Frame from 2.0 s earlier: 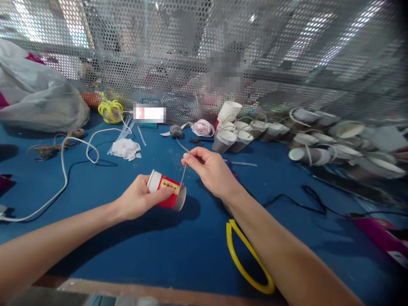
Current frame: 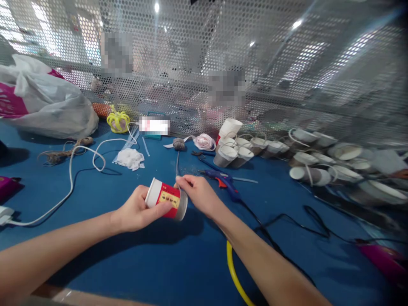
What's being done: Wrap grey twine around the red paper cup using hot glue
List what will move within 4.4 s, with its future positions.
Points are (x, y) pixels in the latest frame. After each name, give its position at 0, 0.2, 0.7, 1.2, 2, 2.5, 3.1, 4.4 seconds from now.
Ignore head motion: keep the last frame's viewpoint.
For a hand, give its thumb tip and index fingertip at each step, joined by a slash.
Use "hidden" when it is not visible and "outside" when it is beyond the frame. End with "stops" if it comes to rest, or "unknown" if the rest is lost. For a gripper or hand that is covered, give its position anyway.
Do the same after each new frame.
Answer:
red paper cup: (167, 200) (164, 190) (165, 186) (158, 186) (165, 196) (162, 191) (161, 186) (161, 187)
blue hot glue gun: (225, 182) (225, 182) (225, 182) (225, 182) (225, 182) (225, 182) (220, 168) (207, 206)
grey twine: (177, 173) (174, 167) (174, 166) (174, 165) (168, 164) (172, 165) (174, 163) (172, 167)
left hand: (172, 203)/(168, 213) (169, 192)/(171, 195) (169, 191)/(173, 188) (163, 177)/(164, 182) (171, 193)/(168, 200) (167, 184)/(163, 195) (166, 180)/(163, 191) (166, 180)/(166, 188)
right hand: (177, 176)/(177, 187) (188, 164)/(184, 171) (176, 176)/(177, 188) (179, 170)/(173, 180) (179, 175)/(162, 175) (218, 154)/(216, 157) (220, 179)/(224, 175) (194, 206)/(205, 213)

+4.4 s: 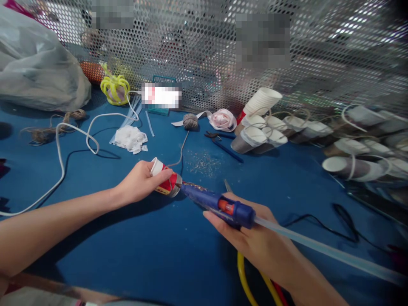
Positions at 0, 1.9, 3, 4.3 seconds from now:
left hand: (172, 172)/(172, 179) (173, 177)/(173, 183) stops
right hand: (207, 210)/(220, 219) (213, 208)/(218, 219) (217, 209)/(212, 215) (223, 212)/(208, 211)

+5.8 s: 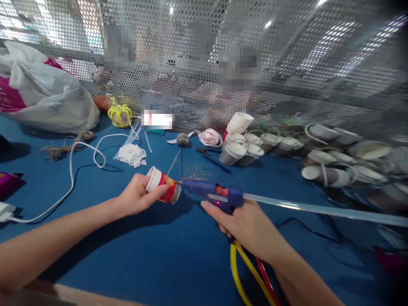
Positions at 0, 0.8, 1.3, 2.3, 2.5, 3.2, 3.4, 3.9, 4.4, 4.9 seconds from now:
red paper cup: (164, 186) (164, 188) (166, 192) (169, 205) (169, 204) (170, 201) (169, 201) (167, 197) (161, 186) (165, 188)
blue hot glue gun: (215, 194) (216, 174) (227, 184) stops
grey twine: (174, 162) (174, 162) (178, 166) (187, 179) (187, 179) (181, 173) (179, 174) (177, 173) (173, 164) (174, 164)
left hand: (167, 187)/(159, 201) (167, 188)/(157, 200) (170, 193)/(163, 201) (172, 204)/(161, 218) (170, 205)/(153, 219) (170, 203)/(155, 217) (169, 200)/(160, 215) (168, 189)/(172, 197) (165, 172)/(168, 181) (166, 182)/(173, 186)
right hand: (202, 201)/(212, 219) (216, 173)/(223, 183) (173, 165)/(173, 173) (186, 170)/(187, 179) (184, 172)/(185, 182) (177, 178)/(181, 189) (175, 178)/(181, 189) (174, 178)/(180, 188) (184, 169)/(187, 183) (174, 192)/(181, 196)

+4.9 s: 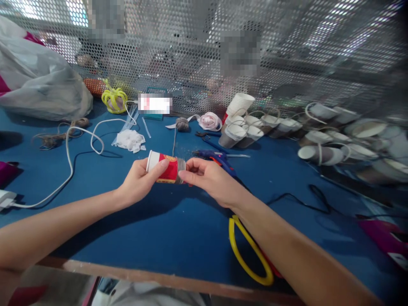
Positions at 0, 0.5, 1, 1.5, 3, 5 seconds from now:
red paper cup: (166, 168) (166, 174) (171, 180) (164, 175) (163, 173) hidden
blue hot glue gun: (221, 159) (221, 159) (221, 159) (221, 159) (209, 185) (209, 178)
left hand: (168, 162)/(174, 167) (172, 159)/(171, 169) (180, 176)/(174, 184) (172, 167)/(164, 178) (171, 165)/(164, 178) unknown
right hand: (176, 172)/(183, 175) (179, 187)/(187, 190) (187, 173)/(170, 170) (227, 147)/(227, 152) (207, 191)/(203, 196) (205, 186)/(203, 190)

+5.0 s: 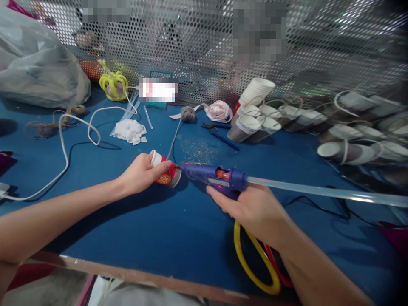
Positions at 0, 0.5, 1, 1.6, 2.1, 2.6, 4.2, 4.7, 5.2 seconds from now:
blue hot glue gun: (217, 178) (218, 180) (216, 187) (217, 178) (214, 170) (215, 185) hidden (228, 180) (223, 186)
right hand: (211, 185)/(208, 189) (215, 190)/(209, 192) (215, 192)/(208, 197) (214, 185)/(210, 192) (206, 181)/(221, 196) (214, 190)/(208, 194) unknown

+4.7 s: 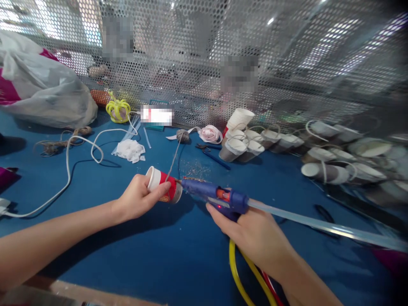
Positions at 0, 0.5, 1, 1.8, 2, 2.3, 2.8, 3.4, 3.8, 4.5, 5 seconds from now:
red paper cup: (164, 185) (161, 182) (161, 183) (165, 189) (163, 189) (162, 189) (167, 197) (167, 197) (166, 197) (163, 192) (160, 185)
blue hot glue gun: (217, 197) (213, 203) (220, 165) (221, 175) stops
grey twine: (175, 159) (172, 157) (173, 156) (181, 163) (189, 167) (192, 168) (189, 169) (184, 171) (180, 172) (178, 169) (177, 163)
left hand: (169, 185)/(163, 199) (166, 175)/(164, 187) (166, 182)/(160, 196) (169, 187)/(163, 198) (171, 179)/(164, 190) (170, 177)/(162, 189) (176, 192)/(168, 202) (171, 197)/(164, 211) (168, 199)/(155, 214) (166, 187)/(162, 200) (166, 169)/(164, 178)
right hand: (213, 200)/(207, 205) (207, 209)/(207, 216) (218, 167)/(220, 179) (177, 162)/(178, 168) (191, 156)/(189, 163) (193, 157)/(192, 165) (189, 161)/(190, 168) (182, 168)/(183, 175) (178, 172)/(179, 180) (174, 173)/(178, 181) (179, 169)/(183, 180)

